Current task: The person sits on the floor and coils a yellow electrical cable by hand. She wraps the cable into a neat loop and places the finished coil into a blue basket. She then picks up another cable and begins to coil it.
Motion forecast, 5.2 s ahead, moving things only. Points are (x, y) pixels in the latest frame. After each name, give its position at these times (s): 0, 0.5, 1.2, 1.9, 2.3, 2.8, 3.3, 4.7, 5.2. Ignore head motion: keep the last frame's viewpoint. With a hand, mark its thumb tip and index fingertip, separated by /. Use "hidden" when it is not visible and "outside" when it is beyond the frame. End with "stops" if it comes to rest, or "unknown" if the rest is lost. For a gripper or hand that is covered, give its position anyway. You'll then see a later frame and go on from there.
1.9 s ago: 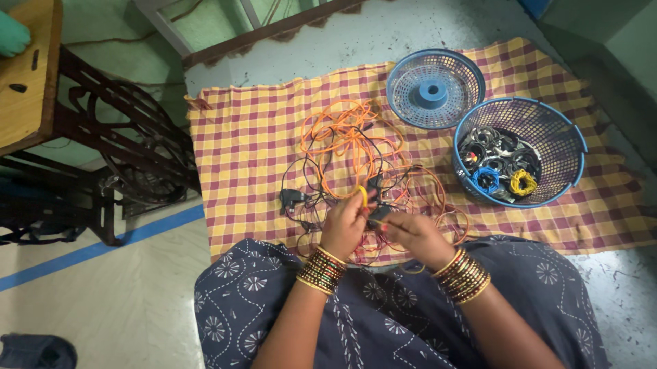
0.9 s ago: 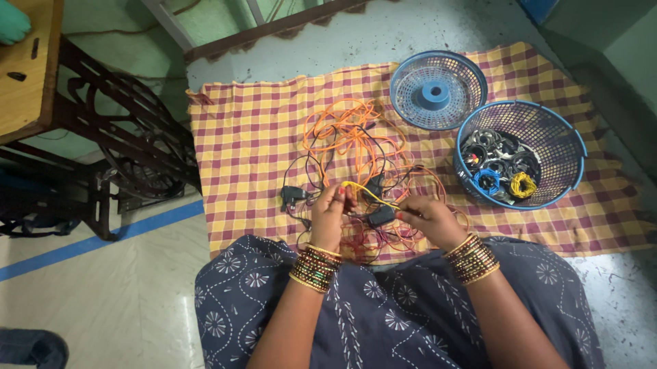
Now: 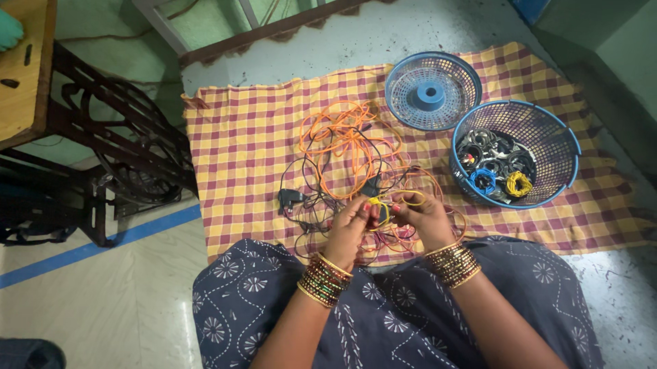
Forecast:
yellow electrical cable: (378, 212) (385, 218) (385, 217) (381, 214) (376, 209) (355, 196) (357, 206) (388, 210) (387, 227)
left hand: (368, 204)/(377, 210) (377, 210)/(382, 218) (375, 208)/(380, 217) (369, 205)/(375, 211) (364, 206)/(367, 207) (339, 190)/(348, 200) (349, 197)/(353, 207) (375, 217)/(379, 210) (383, 219)/(383, 213)
right hand: (399, 208)/(398, 202) (404, 201)/(401, 199) (401, 203)/(397, 204) (402, 203)/(381, 213) (381, 222)/(372, 214) (462, 177)/(456, 176) (429, 200)/(423, 177) (421, 196)/(420, 194) (417, 200)/(416, 195)

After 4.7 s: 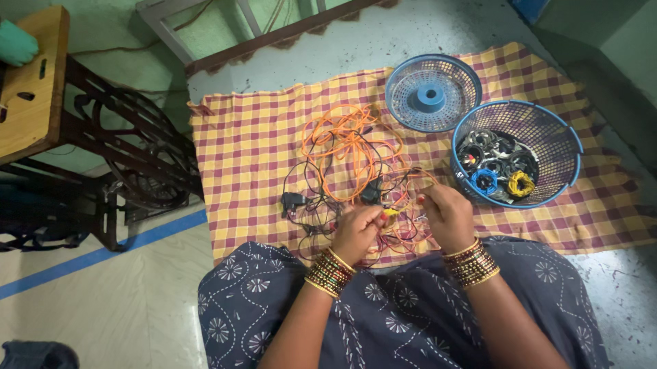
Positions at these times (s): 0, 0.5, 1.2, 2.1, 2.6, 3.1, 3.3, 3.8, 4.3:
yellow electrical cable: (390, 213) (390, 230) (408, 243) (381, 224) (372, 210) (384, 214) (385, 210) (385, 208) (379, 211)
left hand: (377, 220)/(381, 213) (385, 222)/(385, 216) (401, 237)/(397, 232) (372, 214)/(371, 205) (366, 211)/(361, 207) (376, 217)/(377, 212) (374, 213)/(371, 207) (374, 213)/(370, 207) (365, 213)/(364, 205)
right hand: (422, 198)/(421, 197) (419, 202)/(417, 197) (418, 198)/(418, 196) (375, 225)/(368, 221) (377, 225)/(378, 215) (373, 229)/(376, 219) (375, 228)/(374, 223) (390, 221)/(388, 217) (398, 211)/(396, 215)

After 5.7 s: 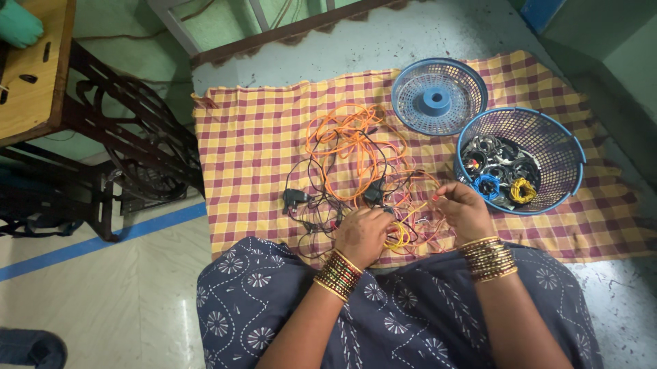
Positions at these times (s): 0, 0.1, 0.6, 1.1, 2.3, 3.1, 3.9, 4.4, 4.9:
yellow electrical cable: (397, 236) (398, 234) (384, 222) (380, 211) (386, 212) (391, 223) (393, 220) (392, 219) (388, 223)
left hand: (384, 229)/(389, 221) (382, 228)/(389, 218) (370, 217)/(375, 206) (373, 208)/(368, 202) (380, 212)/(383, 199) (385, 233)/(378, 219) (379, 220)/(382, 208) (380, 216)/(382, 205) (384, 216)/(379, 210)
right hand: (436, 200)/(436, 195) (427, 203)/(426, 200) (379, 230)/(375, 228) (394, 220)/(395, 211) (410, 208)/(404, 209) (400, 210)/(401, 212) (412, 208)/(412, 212) (397, 215)/(387, 213) (392, 220)/(383, 217)

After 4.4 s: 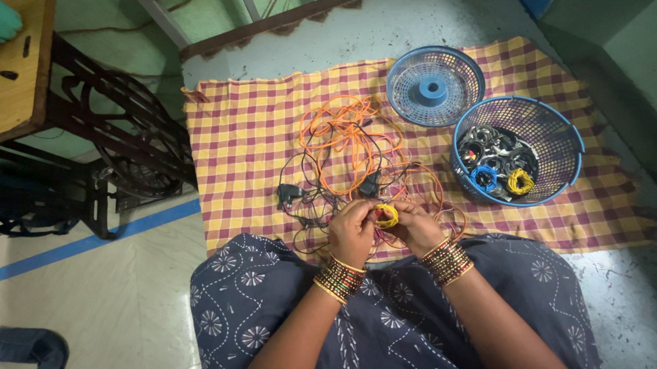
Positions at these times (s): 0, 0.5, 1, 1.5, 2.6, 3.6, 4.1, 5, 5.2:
yellow electrical cable: (386, 215) (382, 220) (368, 205) (370, 206) (382, 208) (390, 233) (381, 222) (370, 207) (370, 208)
left hand: (373, 214)/(375, 202) (378, 213)/(372, 207) (368, 204)/(360, 200) (368, 210)/(370, 204) (386, 216)/(382, 203) (379, 227)/(382, 223) (368, 218)/(374, 206) (372, 208)/(370, 204) (373, 213)/(371, 210)
right hand: (391, 211)/(381, 209) (387, 216)/(377, 213) (376, 222)/(377, 212) (375, 219)/(378, 208) (401, 199)/(399, 205) (396, 215)/(396, 216) (384, 218)/(373, 217) (375, 220)/(380, 213) (376, 220)/(380, 209)

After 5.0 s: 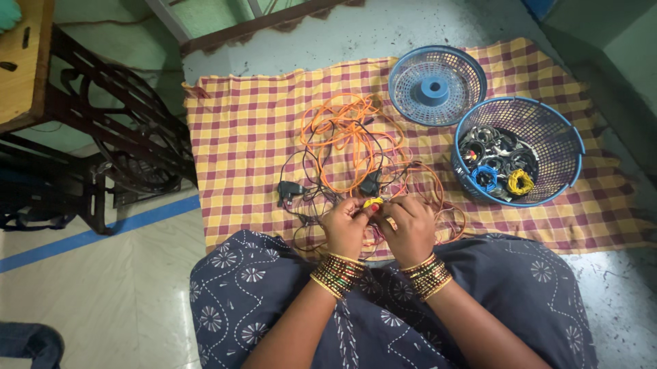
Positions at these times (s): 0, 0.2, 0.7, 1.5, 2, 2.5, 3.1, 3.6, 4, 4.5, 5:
yellow electrical cable: (373, 204) (373, 205) (376, 206) (382, 216) (387, 221) (381, 215) (370, 205) (371, 206) (375, 206) (377, 211) (383, 212)
left hand: (374, 205)/(372, 201) (375, 210)/(373, 207) (377, 208)/(375, 204) (385, 217)/(382, 203) (381, 215)/(381, 206) (375, 209)/(375, 200) (367, 204)/(362, 196) (373, 208)/(371, 202) (375, 208)/(374, 200) (375, 208)/(374, 202) (381, 208)/(375, 204)
right hand: (377, 217)/(383, 210) (379, 217)/(383, 206) (397, 207)/(392, 205) (396, 204)/(393, 207) (398, 206)/(389, 209) (389, 215)/(381, 212) (386, 218)/(388, 212) (375, 216)/(381, 213) (387, 212)/(388, 211) (405, 207)/(398, 210) (401, 202)/(398, 201)

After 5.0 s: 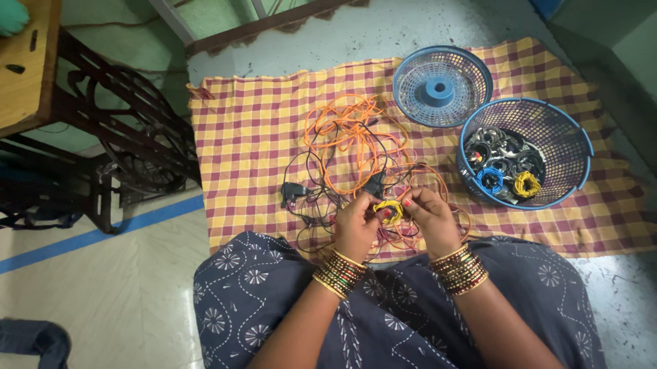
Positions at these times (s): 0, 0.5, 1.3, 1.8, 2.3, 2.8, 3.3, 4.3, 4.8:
yellow electrical cable: (388, 212) (389, 215) (390, 220) (380, 207) (372, 207) (377, 208) (378, 209) (390, 209) (399, 227)
left hand: (386, 209)/(380, 204) (390, 211)/(379, 205) (378, 217)/(383, 205) (369, 213)/(369, 202) (373, 209)/(365, 206) (377, 209)/(371, 203) (377, 203)/(372, 196) (389, 210)/(389, 190) (389, 223)/(384, 210)
right hand: (406, 202)/(403, 201) (404, 207)/(398, 204) (398, 214)/(388, 210) (389, 217)/(394, 210) (380, 219)/(384, 210) (384, 214)/(386, 211) (408, 202)/(405, 201) (412, 204)/(411, 201) (403, 206)/(403, 205)

